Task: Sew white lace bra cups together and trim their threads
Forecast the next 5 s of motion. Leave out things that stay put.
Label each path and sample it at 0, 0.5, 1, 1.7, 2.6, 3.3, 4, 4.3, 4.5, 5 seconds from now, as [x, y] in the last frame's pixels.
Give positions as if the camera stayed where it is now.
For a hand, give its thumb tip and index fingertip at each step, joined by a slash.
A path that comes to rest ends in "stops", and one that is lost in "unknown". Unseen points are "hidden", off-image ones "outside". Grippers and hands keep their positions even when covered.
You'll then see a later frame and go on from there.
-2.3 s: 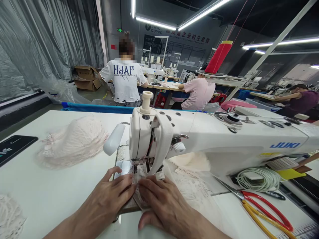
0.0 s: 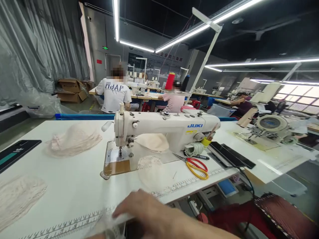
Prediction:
white lace bra cup: [106, 226] hidden hidden outside outside outside outside outside outside outside
white lace bra cup: [151, 171] [151, 171] [151, 174] outside outside outside outside outside outside outside
right hand: [124, 234]/[119, 213] [131, 228]/[125, 216] [141, 163]/[142, 167] outside outside outside outside outside outside outside

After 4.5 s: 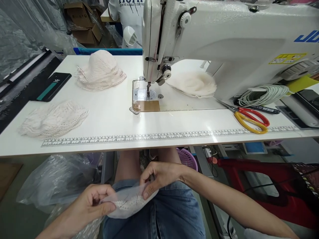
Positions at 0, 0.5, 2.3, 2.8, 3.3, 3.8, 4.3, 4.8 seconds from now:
white lace bra cup: [129, 202] [130, 200] hidden hidden [147, 182] [146, 183] [149, 185] [148, 185]
white lace bra cup: [130, 202] [131, 200] hidden hidden [147, 181] [146, 183] stops
left hand: [120, 199]/[113, 211] [127, 208]/[129, 207] unknown

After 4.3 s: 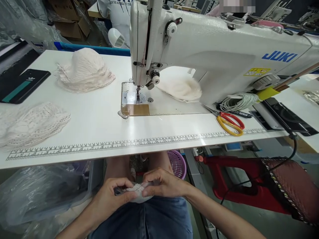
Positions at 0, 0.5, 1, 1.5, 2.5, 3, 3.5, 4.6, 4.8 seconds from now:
white lace bra cup: [138, 193] [137, 193] [139, 197] [138, 197] [138, 195] [140, 200] [141, 202] stops
white lace bra cup: [138, 193] [137, 193] [139, 197] [138, 197] [138, 195] [140, 200] [141, 202] stops
left hand: [139, 192]/[136, 197] [139, 192]/[138, 196] [139, 194]/[137, 196] [139, 191]/[136, 198] [138, 194]/[136, 203] [140, 197]/[138, 203] [143, 202]/[141, 206] [142, 199]/[141, 201] [143, 199]/[141, 207]
right hand: [142, 198]/[144, 196] [139, 200]/[140, 194] [144, 193]/[144, 197] [143, 207]/[144, 199] [143, 211]/[149, 203] [144, 211]/[144, 202] [144, 209]/[143, 202] [141, 204]/[142, 201] [141, 204]/[144, 202]

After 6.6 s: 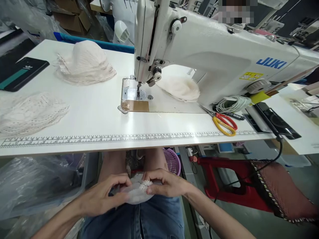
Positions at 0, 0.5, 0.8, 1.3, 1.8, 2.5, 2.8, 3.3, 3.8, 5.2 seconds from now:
white lace bra cup: [137, 190] [135, 192] [134, 191] [134, 200] [134, 198] [133, 201] [133, 200] [129, 200] [132, 197] [132, 201]
white lace bra cup: [137, 190] [135, 192] [134, 191] [134, 200] [134, 198] [133, 201] [133, 200] [129, 200] [132, 197] [132, 201]
left hand: [130, 192]/[129, 196] [133, 199]/[130, 198] [128, 192]/[128, 201] [127, 209]/[132, 207] [124, 204]/[131, 207] [129, 206]/[129, 212] [132, 209]/[129, 212] [125, 207]/[121, 212] [131, 201]/[120, 207] [130, 200]/[114, 204]
right hand: [147, 193]/[147, 191] [141, 194]/[141, 191] [143, 190]/[143, 190] [142, 192]/[142, 191] [143, 192]/[143, 191] [138, 203]/[140, 197] [136, 204]/[138, 199] [137, 202]/[138, 196] [135, 205]/[135, 197] [130, 202]/[136, 200]

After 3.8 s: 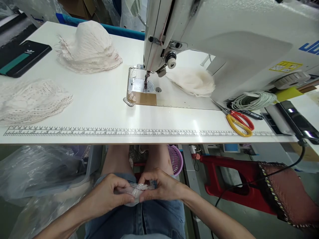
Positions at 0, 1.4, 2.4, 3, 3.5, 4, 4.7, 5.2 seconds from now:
white lace bra cup: [135, 193] [135, 197] [136, 203] [137, 194] [133, 195] [133, 198] [141, 193] [139, 194]
white lace bra cup: [135, 193] [135, 197] [136, 203] [137, 194] [133, 195] [133, 198] [141, 193] [139, 194]
left hand: [135, 196]/[123, 201] [133, 195]/[117, 198] [140, 203]/[132, 210] [136, 198]/[135, 200] [134, 195]/[131, 201] [129, 201]/[131, 200] [129, 202]/[133, 202] [128, 202]/[133, 203]
right hand: [138, 202]/[139, 193] [134, 198]/[139, 196] [137, 214]/[147, 205] [137, 209]/[139, 197] [135, 198]/[137, 194] [146, 186]/[146, 184] [155, 181]/[156, 178] [154, 182]/[157, 179]

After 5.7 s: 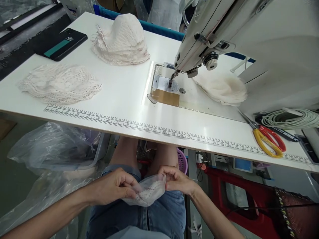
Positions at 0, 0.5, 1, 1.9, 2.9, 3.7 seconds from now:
left hand: [139, 196]/[146, 198] [138, 201]/[141, 201] [144, 200]/[144, 205] [143, 200]/[147, 200] [143, 204]/[146, 206] [139, 196]/[144, 201]
right hand: [164, 189]/[160, 183] [150, 197]/[150, 191] [150, 197]/[149, 191] [159, 199]/[154, 192] [162, 194]/[156, 189] [159, 192]/[156, 176]

